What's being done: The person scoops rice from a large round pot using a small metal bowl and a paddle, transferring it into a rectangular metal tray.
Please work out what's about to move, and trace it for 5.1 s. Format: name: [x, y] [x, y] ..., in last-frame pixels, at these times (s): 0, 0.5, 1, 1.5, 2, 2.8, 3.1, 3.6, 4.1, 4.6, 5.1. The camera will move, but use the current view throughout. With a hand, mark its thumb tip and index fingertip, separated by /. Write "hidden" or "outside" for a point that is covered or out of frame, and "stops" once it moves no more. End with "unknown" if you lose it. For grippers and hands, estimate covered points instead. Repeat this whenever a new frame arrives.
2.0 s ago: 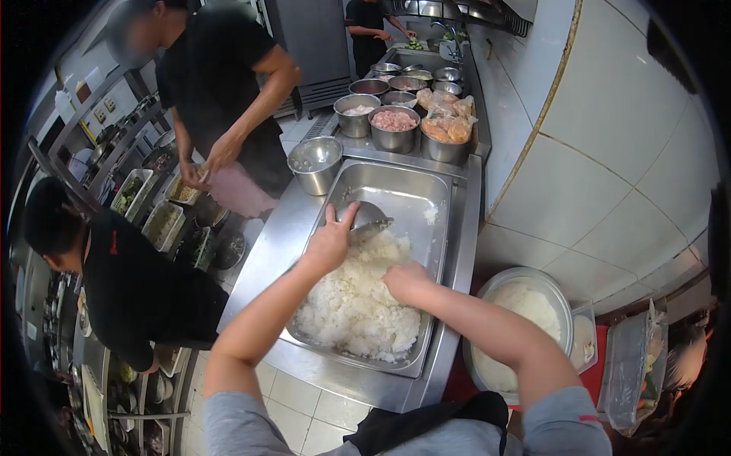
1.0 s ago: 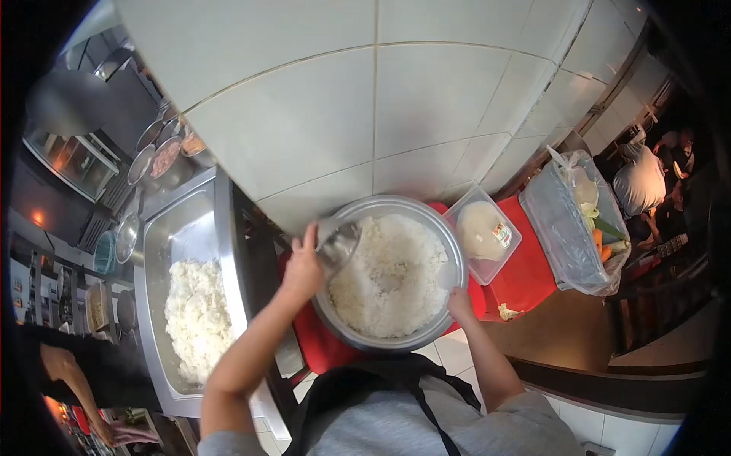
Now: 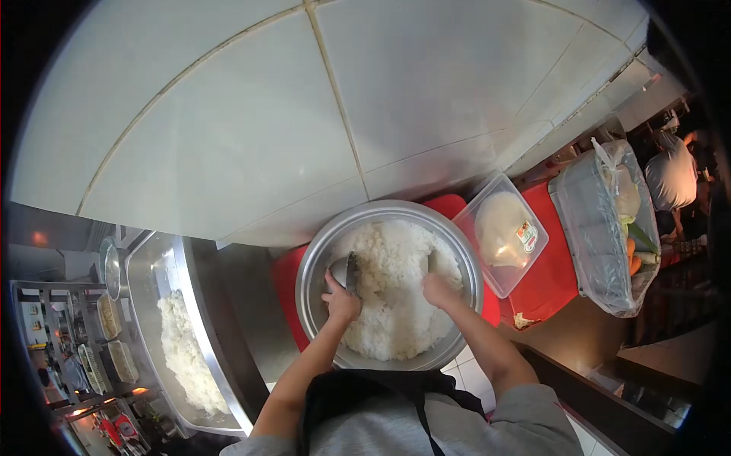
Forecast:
small metal bowl: [344, 274] [340, 276] [355, 290] stops
white plastic rice paddle: [433, 262] [368, 284] [363, 298] [416, 229] [409, 259] [392, 274] [380, 278] [363, 285] [364, 283] [358, 283] [400, 287]
left hand: [352, 298]/[324, 273] [354, 300]/[323, 277] [356, 313]/[335, 299] [355, 302]/[338, 292] [361, 297]/[340, 288] [354, 305]/[332, 291] [351, 302]/[331, 277] [347, 305]/[332, 281] [350, 308]/[328, 295] [348, 310]/[327, 301] [342, 306]/[329, 285]
right hand: [423, 284]/[425, 288] [377, 297]/[378, 303] [373, 319]/[377, 313] [423, 248]/[424, 247] [396, 288]/[399, 286] [409, 285]/[412, 286] [400, 277]/[399, 281] [375, 309]/[376, 298] [377, 311]/[377, 311] [374, 300]/[373, 301] [389, 313]/[389, 312]

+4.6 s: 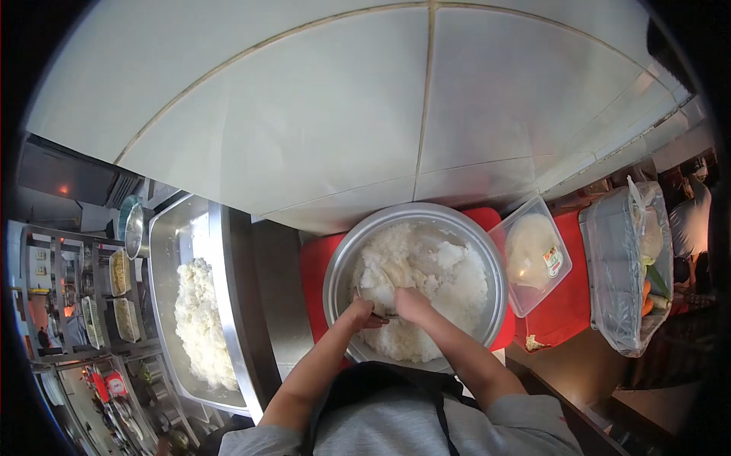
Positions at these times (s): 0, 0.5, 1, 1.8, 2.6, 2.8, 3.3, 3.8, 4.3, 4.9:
small metal bowl: [384, 287] [388, 287] [399, 309] [145, 298] [138, 294] [135, 288] [116, 297] [137, 332] [137, 359] [154, 380]
white plastic rice paddle: [388, 280] [428, 291] [450, 305] [172, 288] [149, 301] [153, 299] [160, 303] [167, 314] [166, 291] [181, 308]
left hand: [374, 305]/[354, 293] [369, 300]/[359, 278] [371, 329]/[364, 299] [136, 292]/[135, 285] [133, 289]/[130, 281] [135, 285]/[132, 277] [109, 293]/[104, 288] [136, 341]/[131, 341] [138, 375]/[134, 376] [158, 401]/[155, 403]
right hand: [401, 300]/[400, 300] [413, 314]/[413, 313] [421, 336]/[427, 334] [191, 317]/[197, 302] [164, 307]/[161, 294] [167, 311]/[165, 297] [179, 311]/[178, 299] [175, 317]/[175, 303] [170, 292]/[175, 287] [193, 309]/[198, 305]

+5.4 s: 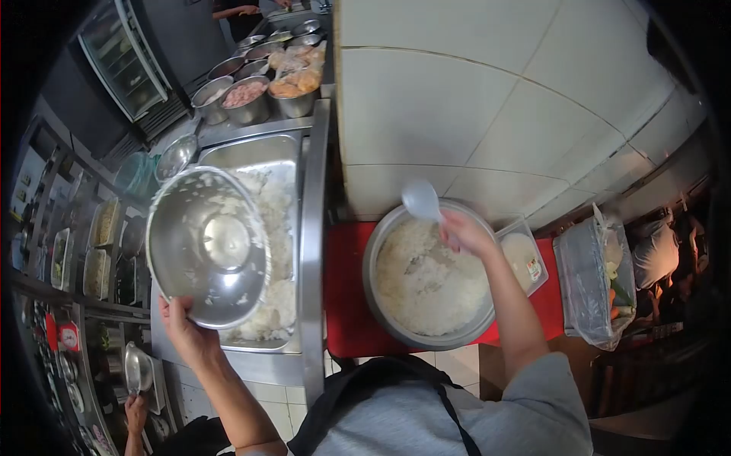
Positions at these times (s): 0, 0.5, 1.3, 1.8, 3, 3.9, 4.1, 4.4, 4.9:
small metal bowl: [209, 247] [402, 270] [405, 251] [398, 252] [387, 270] [388, 279] [386, 277] [385, 260] [381, 271]
white plastic rice paddle: [423, 203] [437, 244] [449, 285] hidden hidden [465, 266] [461, 270] [455, 278] [441, 293]
large round metal rice pot: [434, 275] [434, 275] [434, 275] [434, 275] [430, 258] [428, 268] stops
left hand: [185, 298]/[175, 278] [369, 290]/[365, 292] [380, 263]/[377, 262] [374, 265]/[371, 262] [364, 285]/[361, 283] [362, 295]/[358, 293] [359, 296]/[354, 295] [357, 282]/[353, 281] [354, 293]/[349, 291]
right hand: [444, 217]/[434, 223] [442, 225]/[441, 224] [463, 299]/[459, 295] [469, 291]/[468, 289] [462, 303]/[464, 303] [451, 280]/[449, 280] [450, 251]/[449, 250] [425, 268]/[426, 263] [454, 303]/[453, 308]

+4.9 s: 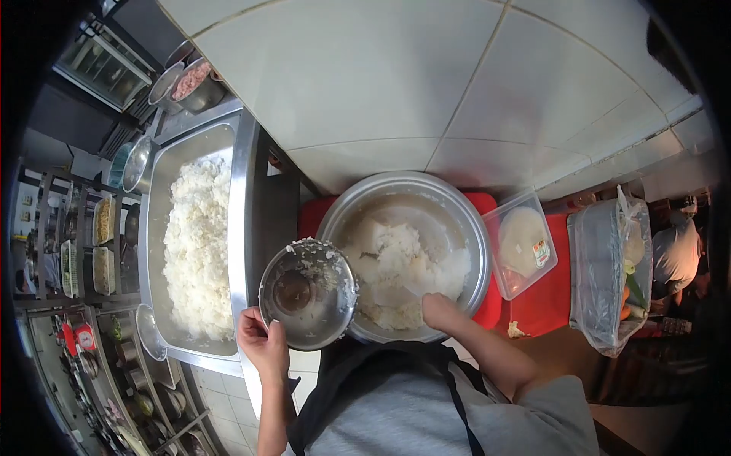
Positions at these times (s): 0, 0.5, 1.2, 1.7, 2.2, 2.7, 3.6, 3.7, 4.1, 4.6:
small metal bowl: [307, 294] [316, 291] [334, 282] [330, 285] [345, 249] [367, 223] [391, 247] [389, 248] [387, 253] [387, 245]
white plastic rice paddle: [412, 292] hidden hidden hidden [431, 266] hidden hidden hidden hidden hidden
left hand: [274, 321]/[266, 322] [283, 315]/[275, 315] [296, 302]/[289, 302] [291, 305]/[284, 304] [320, 268]/[317, 270] [356, 233]/[354, 232] [375, 267]/[396, 239] [374, 269]/[393, 240] [376, 277]/[390, 246] [388, 266]/[387, 231]
right hand: [426, 306]/[427, 309] [431, 303]/[433, 304] [444, 314]/[444, 313] [443, 277]/[442, 279] [431, 283]/[434, 273] [427, 248]/[427, 246] [408, 294]/[411, 300] [414, 293]/[416, 301] [427, 301]/[427, 306] [398, 280]/[400, 283]

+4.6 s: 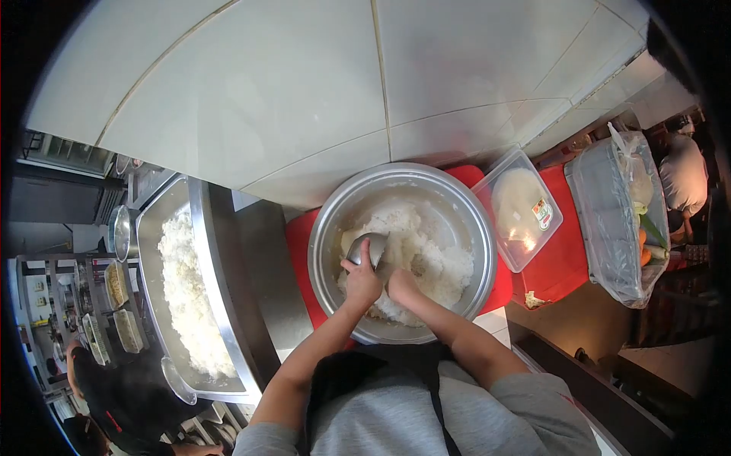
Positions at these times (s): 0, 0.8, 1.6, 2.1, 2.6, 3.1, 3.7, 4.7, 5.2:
small metal bowl: [367, 252] [369, 260] [366, 257] [365, 258] [366, 258] [374, 256] [285, 311] [125, 283] [123, 289]
white plastic rice paddle: hidden [375, 266] [363, 257] [427, 250] [375, 261] [372, 262] [285, 325] [136, 301] [138, 283]
left hand: [374, 273]/[363, 238] [358, 280]/[337, 253] [360, 275]/[336, 256] [363, 274]/[333, 243] [369, 268]/[332, 241] [359, 275]/[348, 252] [277, 357]/[287, 323] [120, 294]/[102, 271] [130, 309]/[114, 282]
right hand: [391, 282]/[394, 285] [393, 283]/[393, 281] [373, 280]/[370, 279] [431, 253]/[432, 258] [379, 280]/[380, 279] [389, 280]/[392, 281] [357, 363]/[343, 335] [154, 316]/[157, 304] [151, 295]/[145, 281]

